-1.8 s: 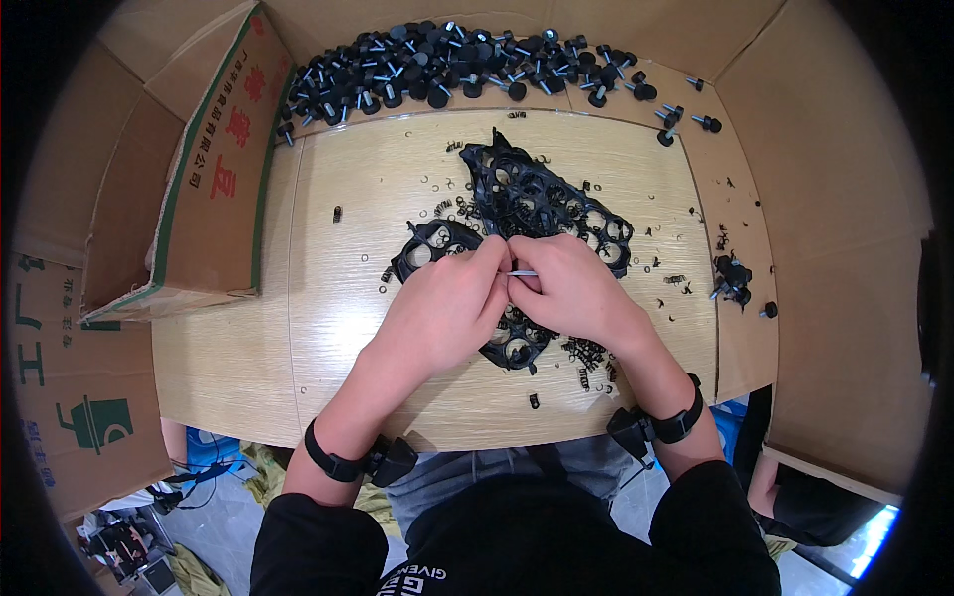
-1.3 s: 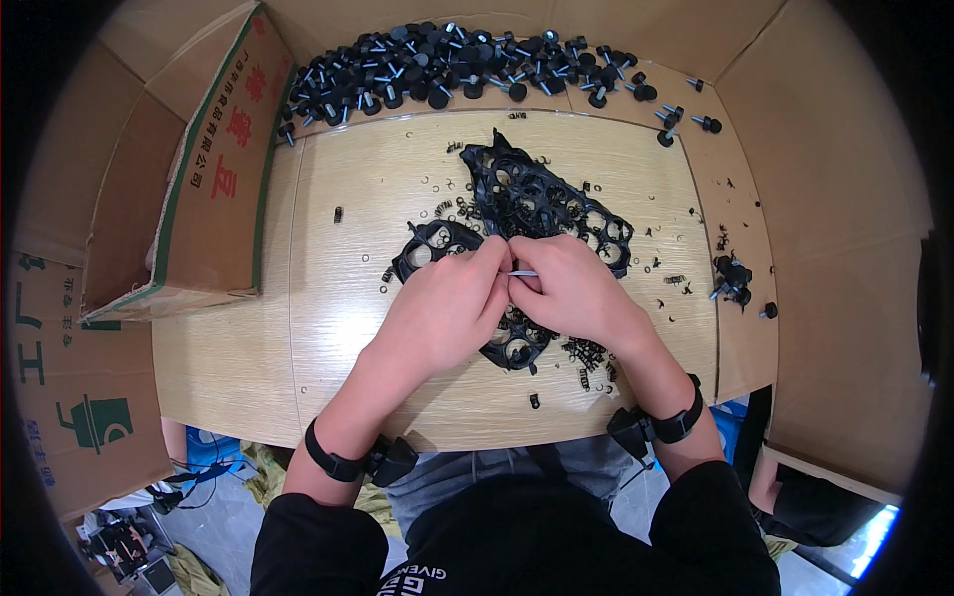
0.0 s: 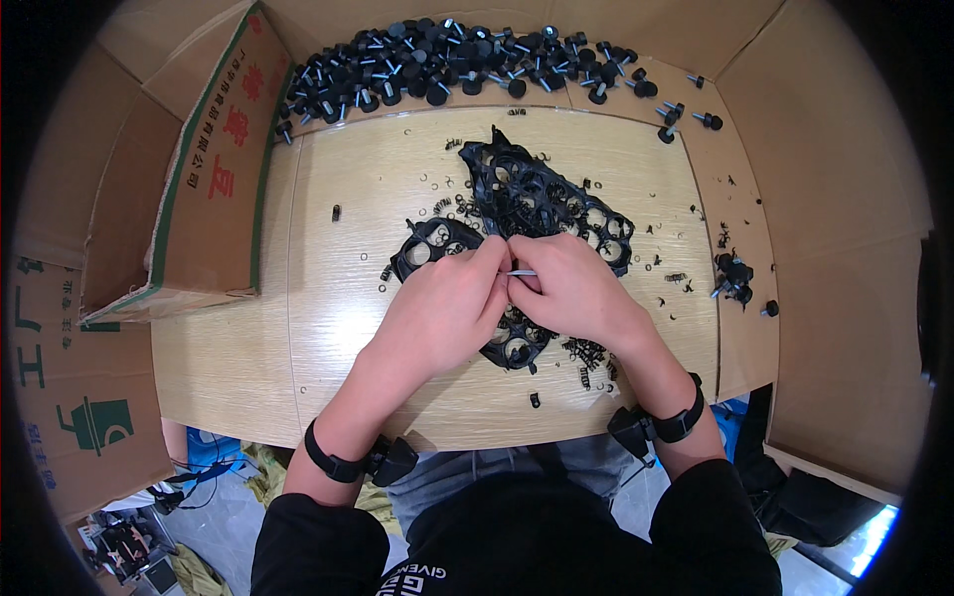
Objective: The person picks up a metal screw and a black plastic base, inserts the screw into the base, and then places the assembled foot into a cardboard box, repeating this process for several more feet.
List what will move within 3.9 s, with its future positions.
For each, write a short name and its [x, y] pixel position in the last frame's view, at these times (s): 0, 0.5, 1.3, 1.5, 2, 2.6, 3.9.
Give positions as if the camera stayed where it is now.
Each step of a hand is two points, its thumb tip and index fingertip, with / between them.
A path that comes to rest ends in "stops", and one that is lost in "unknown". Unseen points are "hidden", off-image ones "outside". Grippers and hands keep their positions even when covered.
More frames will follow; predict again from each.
thin metal pick tool: [523, 273] [523, 273] [523, 274] [523, 275] [519, 253] [532, 231] [551, 226]
black round foot with metal screw: hidden hidden hidden hidden [485, 247] [482, 248] [476, 228]

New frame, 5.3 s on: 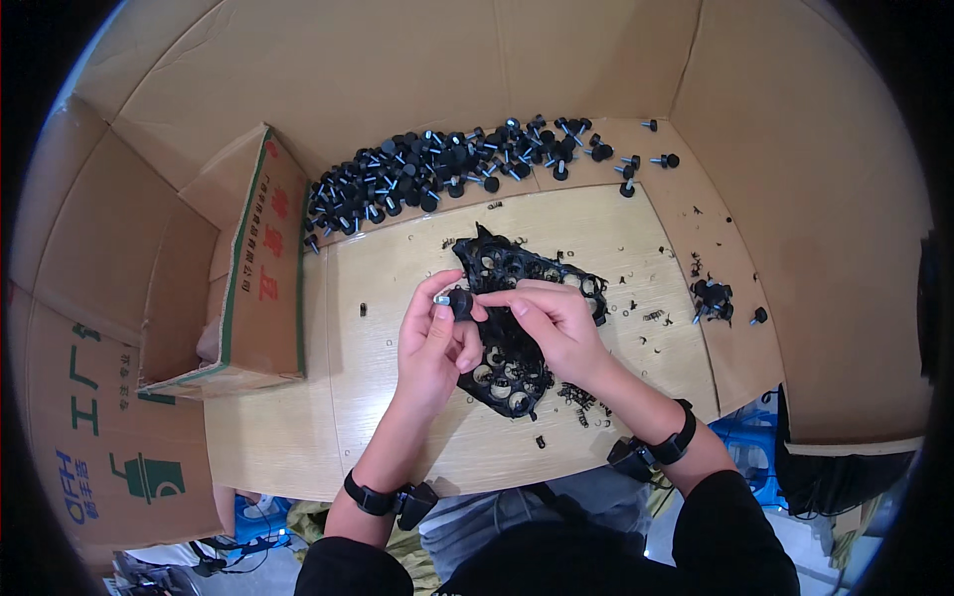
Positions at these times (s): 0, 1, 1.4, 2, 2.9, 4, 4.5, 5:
black round foot with metal screw: [458, 302] [464, 307] [452, 302] [488, 328] [479, 316] [479, 309] [484, 311] [487, 315]
left hand: [441, 302]/[459, 274] [437, 299]/[470, 281] [426, 291]/[467, 287] [451, 307]/[499, 314] [471, 312]/[471, 282] [486, 320]/[480, 290] [494, 326]/[486, 294] [498, 328]/[489, 297]
right hand: [516, 301]/[489, 297] [495, 313]/[493, 305] [506, 295]/[503, 293] [501, 313]/[490, 304] [496, 319]/[484, 315] [503, 307]/[490, 307] stops

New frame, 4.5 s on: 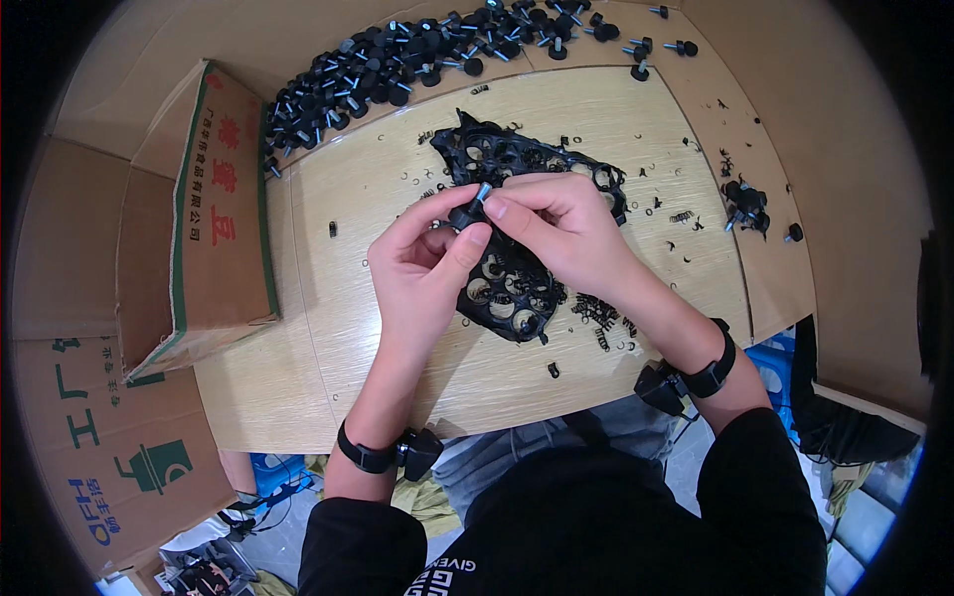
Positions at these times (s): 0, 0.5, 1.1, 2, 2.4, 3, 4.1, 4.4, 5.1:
thin metal pick tool: hidden hidden [526, 201] [537, 195] [538, 191] [535, 193] [526, 208] [522, 214] [511, 227]
black round foot with metal screw: [470, 213] [475, 217] [479, 234] [476, 239] [474, 235] [479, 241] [493, 251] hidden hidden
left hand: [485, 231]/[472, 191] [490, 234]/[476, 194] [447, 221]/[475, 174] [441, 224]/[487, 191] [444, 223]/[485, 191] [455, 223]/[487, 196] [485, 232]/[494, 221] [497, 242]/[498, 226] [507, 243]/[494, 232]
right hand: [490, 210]/[480, 216] [487, 209]/[476, 211] [488, 219]/[473, 212] [490, 223]/[488, 220] [495, 212]/[495, 210] [491, 215]/[496, 212] [491, 224]/[492, 229] [488, 236]/[487, 239] [479, 243]/[481, 249]

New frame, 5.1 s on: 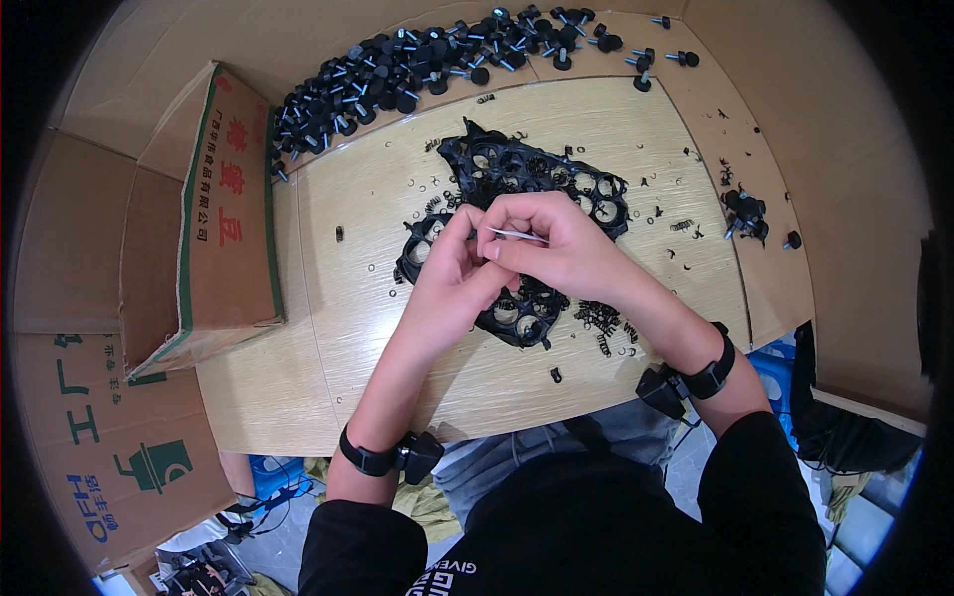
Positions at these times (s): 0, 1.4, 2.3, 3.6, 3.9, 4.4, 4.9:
left hand: [513, 250]/[500, 239] [518, 273]/[506, 244] [513, 270]/[503, 234] stops

